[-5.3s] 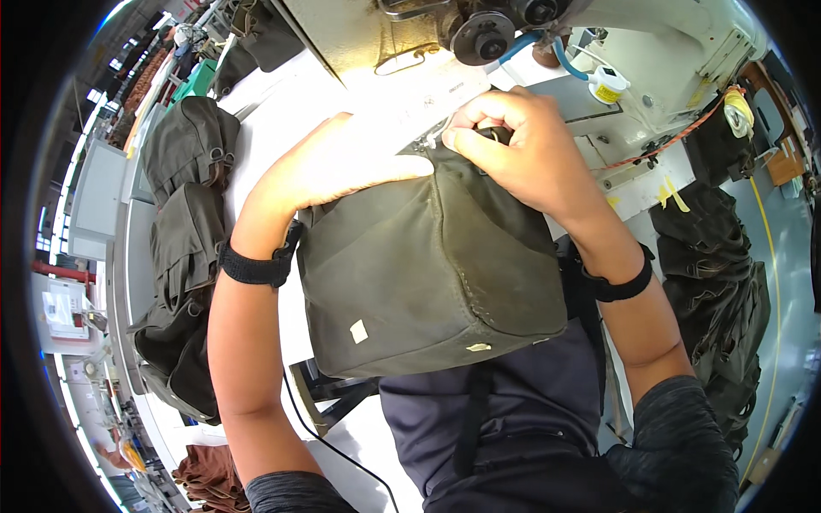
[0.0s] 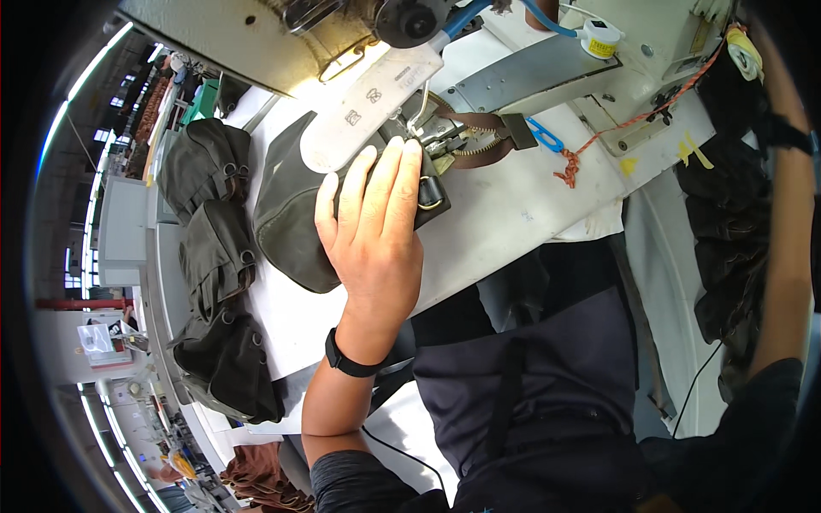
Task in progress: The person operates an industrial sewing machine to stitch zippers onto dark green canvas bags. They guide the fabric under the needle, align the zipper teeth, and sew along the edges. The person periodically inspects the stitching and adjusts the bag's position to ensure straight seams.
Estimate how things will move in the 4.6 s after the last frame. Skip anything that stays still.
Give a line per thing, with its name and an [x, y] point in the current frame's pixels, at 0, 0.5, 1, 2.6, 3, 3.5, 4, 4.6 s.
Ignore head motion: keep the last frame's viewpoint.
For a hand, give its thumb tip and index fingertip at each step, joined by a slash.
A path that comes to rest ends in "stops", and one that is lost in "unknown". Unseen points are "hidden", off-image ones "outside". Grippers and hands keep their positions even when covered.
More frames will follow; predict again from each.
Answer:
dark green canvas bag with zipper: [327, 205] [330, 203] [329, 198] [346, 189] [339, 184] [346, 189] [337, 184] [338, 190]
left hand: [387, 202]/[417, 148] [396, 203]/[405, 147] [417, 196]/[408, 148] [417, 203]/[388, 148] [391, 174]/[367, 136] [410, 173]/[398, 169] [414, 172]/[399, 175] [413, 171]/[389, 158]

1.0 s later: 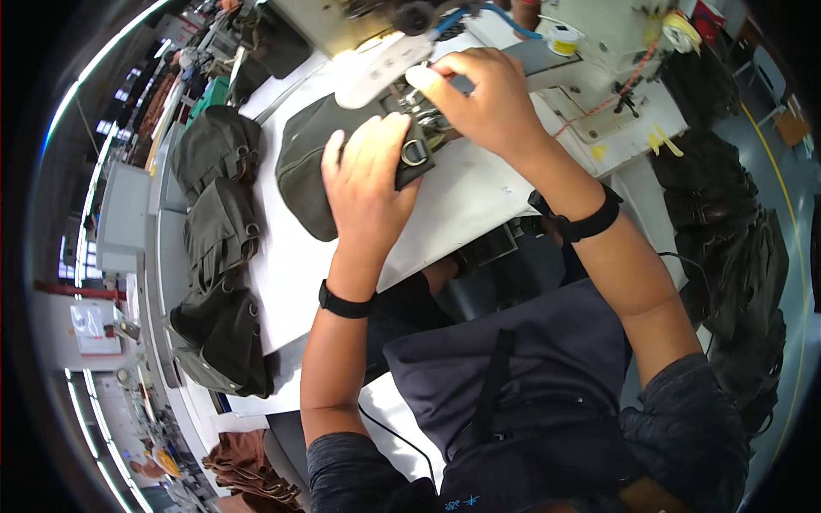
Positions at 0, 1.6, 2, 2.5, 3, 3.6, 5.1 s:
dark green canvas bag with zipper: [340, 160] [356, 151] [350, 148] [356, 152] [348, 147] [349, 152] [351, 145]
left hand: [413, 167]/[408, 122] [412, 168]/[391, 123] [392, 144]/[376, 113] [408, 144]/[398, 140] [411, 143]/[399, 145] [411, 143]/[392, 131] [397, 130]/[392, 129]
right hand: [418, 83]/[436, 80] [435, 163]/[412, 139] [426, 153]/[409, 138] [472, 154]/[464, 129] [438, 163]/[425, 150] [442, 101]/[420, 142] [426, 137]/[414, 138]

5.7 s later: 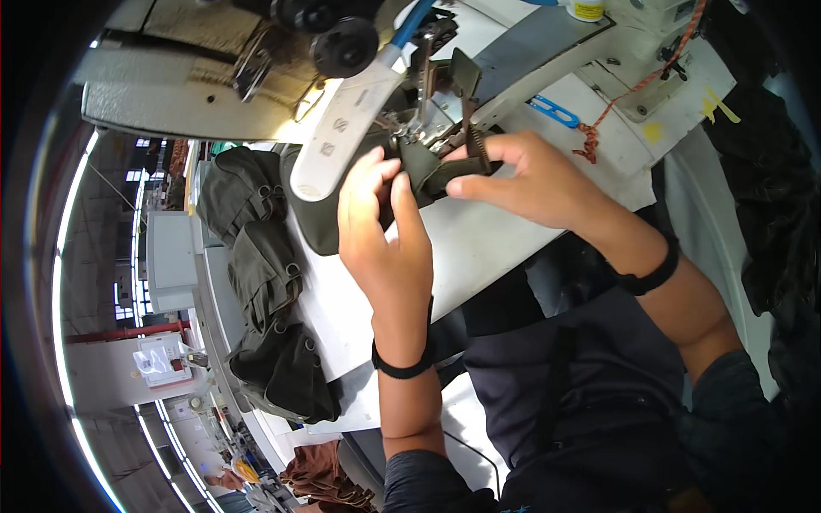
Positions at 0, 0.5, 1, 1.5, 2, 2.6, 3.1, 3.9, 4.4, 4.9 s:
dark green canvas bag with zipper: [366, 182] [367, 188] [369, 183] [359, 173] [361, 167] [365, 161] [366, 167] [362, 162] [359, 153] [367, 166]
left hand: [405, 180]/[396, 162] [430, 207]/[422, 168] [430, 208]/[418, 162] [421, 202]/[406, 150] [416, 190]/[419, 161] [413, 188]/[415, 165] [417, 198]/[417, 166] [416, 197]/[414, 165] [411, 196]/[411, 167] [469, 221]/[424, 163]
right hand: [456, 183]/[443, 171] [447, 183]/[434, 174] [448, 166]/[441, 174] [442, 139]/[468, 170] [462, 110]/[464, 102] [444, 83]/[439, 111] [442, 129]/[438, 107] [437, 127]/[437, 122] [437, 122]/[439, 125] [442, 120]/[439, 115]

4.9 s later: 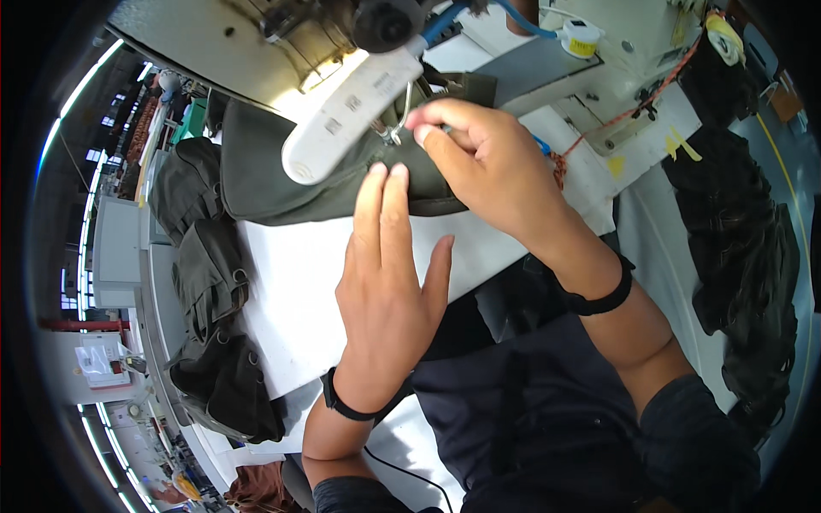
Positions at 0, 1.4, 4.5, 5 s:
dark green canvas bag with zipper: [340, 167] [372, 125] [381, 133] [385, 136]
left hand: [437, 236]/[402, 171] [387, 190]/[388, 154] [378, 197]/[397, 155] [379, 202]/[399, 158]
right hand: [424, 130]/[420, 126] [679, 60]/[652, 36] unknown

